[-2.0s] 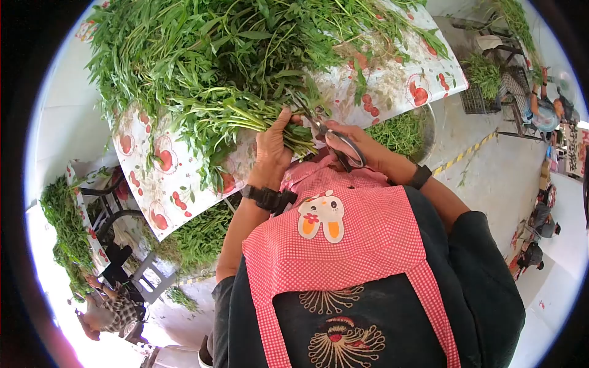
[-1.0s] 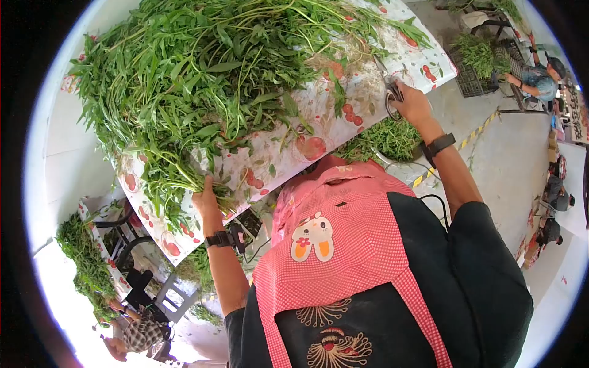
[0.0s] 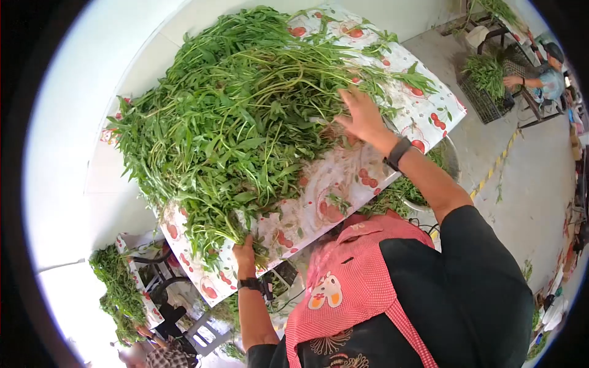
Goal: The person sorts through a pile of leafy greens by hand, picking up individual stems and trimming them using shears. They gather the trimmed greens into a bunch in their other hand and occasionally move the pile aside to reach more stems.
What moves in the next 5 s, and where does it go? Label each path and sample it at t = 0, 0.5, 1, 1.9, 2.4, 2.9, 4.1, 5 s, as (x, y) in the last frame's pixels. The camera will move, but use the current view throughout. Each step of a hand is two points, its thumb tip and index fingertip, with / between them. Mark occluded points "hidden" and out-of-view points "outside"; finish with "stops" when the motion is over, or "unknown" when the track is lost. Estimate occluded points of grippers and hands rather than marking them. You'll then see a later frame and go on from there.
large bunch of leafy greens: (219, 228) (218, 229) (219, 227) (218, 227) (219, 226) (224, 232) (236, 217) (235, 214)
long pale leafy stem: hidden hidden hidden (254, 179) (266, 117) (285, 127) (226, 180) (223, 184)
left hand: (250, 235)/(248, 235) (251, 234)/(251, 234) (251, 234)/(251, 235) (251, 234)/(253, 236) (249, 232)/(249, 233) (256, 231)/(258, 231) (268, 216)/(272, 206) (263, 217)/(265, 208)
right hand: (339, 115)/(343, 92) (332, 165)/(325, 143) (345, 117)/(340, 102) (301, 161)/(301, 156) (317, 123)/(316, 127) (333, 136)/(323, 137) (296, 221)/(294, 216) (396, 155)/(401, 145)

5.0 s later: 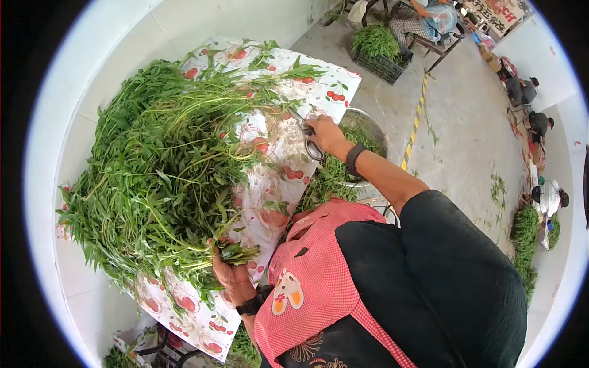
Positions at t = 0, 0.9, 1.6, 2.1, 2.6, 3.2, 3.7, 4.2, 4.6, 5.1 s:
metal shears with dark handles: (306, 132) (305, 131) (289, 205) (277, 213) (255, 211) (262, 221) (276, 227) (282, 221) (283, 137) (289, 131)
large bunch of leafy greens: (189, 254) (193, 259) (194, 252) (196, 258) (202, 269) (209, 273) (219, 257) (209, 272) (175, 254) (193, 230)
long pale leafy stem: (168, 230) (168, 228) (161, 220) (179, 223) (201, 214) (206, 211) hidden hidden hidden hidden
left hand: (214, 246)/(213, 238) (216, 242)/(217, 236) (213, 226)/(216, 219) (221, 232)/(225, 228) (238, 262)/(231, 256) (248, 268)/(240, 263) (262, 278)/(255, 271) (247, 296)/(240, 289) (212, 255)/(210, 253) (227, 222)/(220, 234)
right hand: (309, 141)/(309, 130) (312, 149)/(310, 126) (295, 212)/(297, 211) (280, 218)/(283, 223) (250, 226)/(246, 216) (265, 231)/(257, 225) (273, 238)/(264, 234) (285, 231)/(278, 226) (297, 148)/(287, 134) (272, 204)/(261, 196)

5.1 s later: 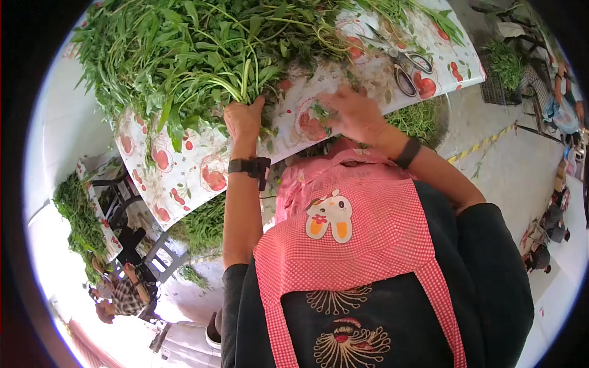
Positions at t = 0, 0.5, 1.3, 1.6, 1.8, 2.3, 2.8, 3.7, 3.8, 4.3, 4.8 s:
large bunch of leafy greens: (219, 85) (176, 144) (172, 281) (199, 281) (193, 276) (181, 263) (192, 243) (196, 230) (198, 230) (202, 227) (185, 234)
left hand: (263, 98)/(246, 105) (201, 171)/(207, 166) (175, 275)/(177, 270) (196, 271)/(199, 269) (197, 266)/(200, 265) (184, 250)/(186, 249) (195, 224)/(200, 224) (201, 215)/(203, 224) (201, 214)/(206, 220) (208, 209)/(208, 215) (202, 216)/(185, 216)
right hand: (331, 115)/(327, 99) (330, 160)/(326, 151) (246, 190)/(231, 187) (185, 188)/(167, 186) (177, 192)/(160, 190) (177, 195)/(164, 185) (181, 191)/(168, 180) (185, 196)/(170, 175) (185, 196)/(170, 176) (181, 196)/(167, 180) (183, 191)/(170, 179)

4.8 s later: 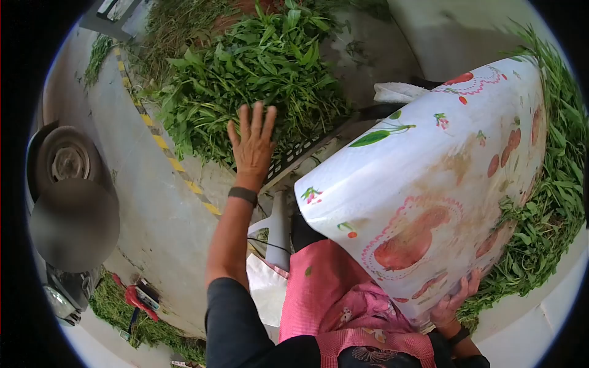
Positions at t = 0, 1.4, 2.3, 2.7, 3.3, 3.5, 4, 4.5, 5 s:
small bunch of leafy stems: hidden hidden (501, 308) (484, 305) (488, 328) (476, 338) (487, 336) (493, 337) (478, 342)
left hand: (271, 142)/(275, 109) (320, 305)/(313, 304) (466, 275)/(485, 255) (467, 275)/(487, 256) (465, 273)/(484, 255) (476, 317)/(474, 297) (505, 311)/(507, 300) (468, 338)/(463, 333) (461, 341)/(457, 339)
right hand: (448, 295)/(465, 276) (450, 301)/(471, 292) (479, 324)/(486, 322) (445, 320)/(451, 314) (446, 344)/(452, 336) (444, 345)/(451, 338) (456, 346)/(457, 339) (468, 352)/(468, 345) (456, 350)/(463, 341)

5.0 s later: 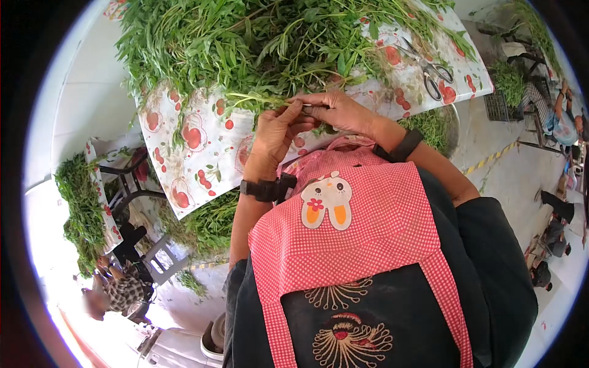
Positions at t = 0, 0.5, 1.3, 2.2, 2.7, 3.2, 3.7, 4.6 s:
metal shears with dark handles: (426, 67) (426, 67) (426, 67) (426, 67) (425, 67) (421, 66) (421, 70) (372, 110)
small bunch of leafy stems: (258, 99) (263, 101) (263, 101) (268, 109) (261, 116) (274, 107) (276, 102) (279, 93)
left hand: (296, 105)/(304, 105) (270, 100)/(280, 96) (266, 100)/(276, 95) (275, 111)/(280, 107) (259, 119)/(262, 113) (284, 105)/(287, 102) (281, 103)/(282, 97) (300, 89)/(301, 81)
right hand: (304, 112)/(290, 104) (327, 111)/(319, 103) (332, 97)/(321, 97) (337, 117)/(331, 110) (435, 84)/(442, 74) (431, 83)/(430, 64) (423, 87)/(426, 73) (378, 116)/(368, 121)

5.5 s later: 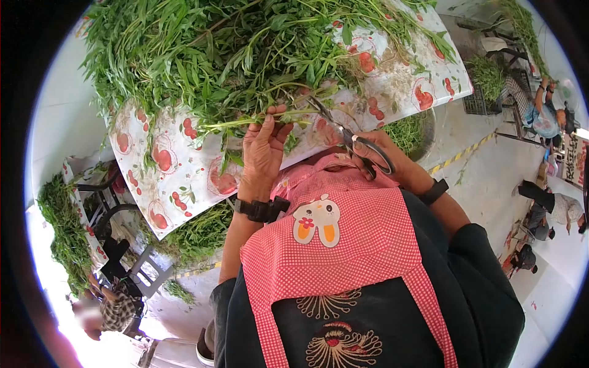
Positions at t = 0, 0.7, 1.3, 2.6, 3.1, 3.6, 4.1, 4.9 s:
metal shears with dark handles: (350, 138) (388, 100) (406, 84) stops
small bunch of leafy stems: (248, 121) (230, 132) (190, 165) (180, 158) (183, 156) (175, 181) (209, 127) (191, 166)
left hand: (268, 118)/(273, 111) (245, 128)/(248, 121) (203, 170)/(213, 172) (202, 158)/(214, 168) (207, 155)/(217, 167) (188, 178)/(203, 189) (228, 133)/(241, 133) (196, 163)/(213, 173)
right hand: (355, 143)/(352, 154) (382, 106)/(379, 98) (333, 101)/(328, 78) (311, 29)/(312, 14) (291, 112)/(286, 107) (307, 67)/(315, 69) (273, 116)/(273, 111) (317, 110)/(313, 100)

